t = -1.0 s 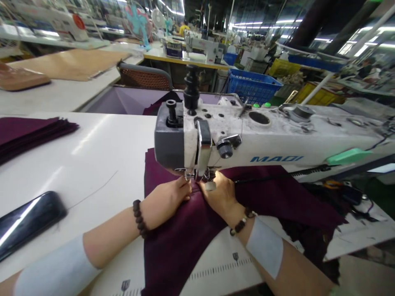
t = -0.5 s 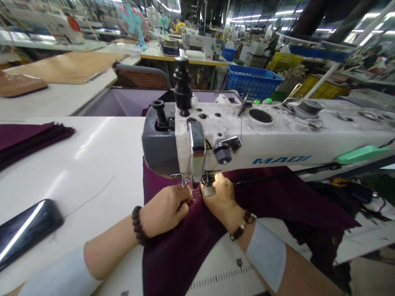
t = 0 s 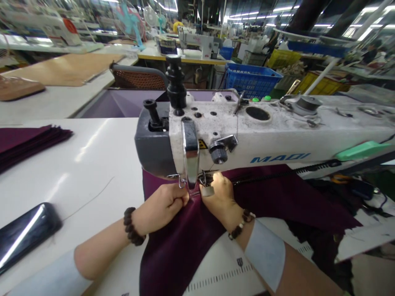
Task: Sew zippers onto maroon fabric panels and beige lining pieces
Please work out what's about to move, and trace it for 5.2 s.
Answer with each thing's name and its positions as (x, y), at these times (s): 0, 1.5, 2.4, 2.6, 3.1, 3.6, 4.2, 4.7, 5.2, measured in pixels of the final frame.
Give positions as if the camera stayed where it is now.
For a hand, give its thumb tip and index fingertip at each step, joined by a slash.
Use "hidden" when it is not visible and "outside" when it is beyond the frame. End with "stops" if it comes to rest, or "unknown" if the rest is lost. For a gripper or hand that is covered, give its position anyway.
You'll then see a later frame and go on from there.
maroon fabric panel with zipper and beige lining: (197, 210) (197, 211) (218, 208) (218, 212) (214, 182) (214, 187) (208, 189) (201, 206) (193, 225)
small black thread snips: hidden hidden (290, 225) (312, 247) hidden hidden hidden hidden hidden
left hand: (180, 199)/(184, 209) (181, 205)/(186, 214) outside/(166, 280) outside (138, 232)/(146, 233) (184, 194)/(190, 197) (171, 201)/(184, 202) (140, 195)/(150, 193) (135, 200)/(146, 204)
right hand: (205, 179)/(205, 183) (207, 193)/(207, 197) (290, 232)/(287, 215) (295, 248)/(294, 220) (211, 188)/(204, 184) (217, 191)/(214, 184) (215, 190)/(214, 184) unknown

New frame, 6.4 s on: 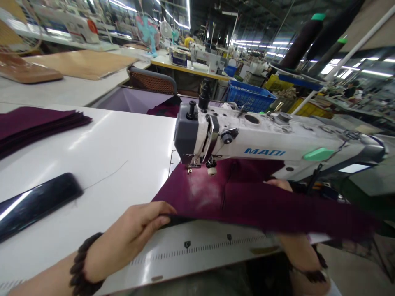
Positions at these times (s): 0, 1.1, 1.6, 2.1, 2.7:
maroon fabric panel with zipper and beige lining: (225, 197) hidden (225, 218) (198, 214) (190, 192)

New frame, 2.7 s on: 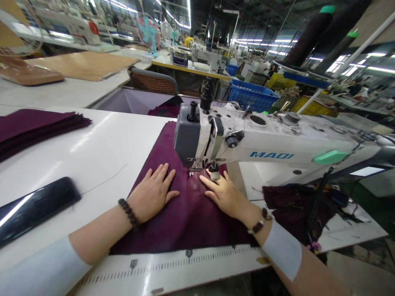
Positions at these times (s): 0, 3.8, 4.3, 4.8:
maroon fabric panel with zipper and beige lining: (191, 196) (192, 192) (191, 191) (188, 187)
left hand: (178, 191)/(175, 172) (189, 200)/(191, 184) stops

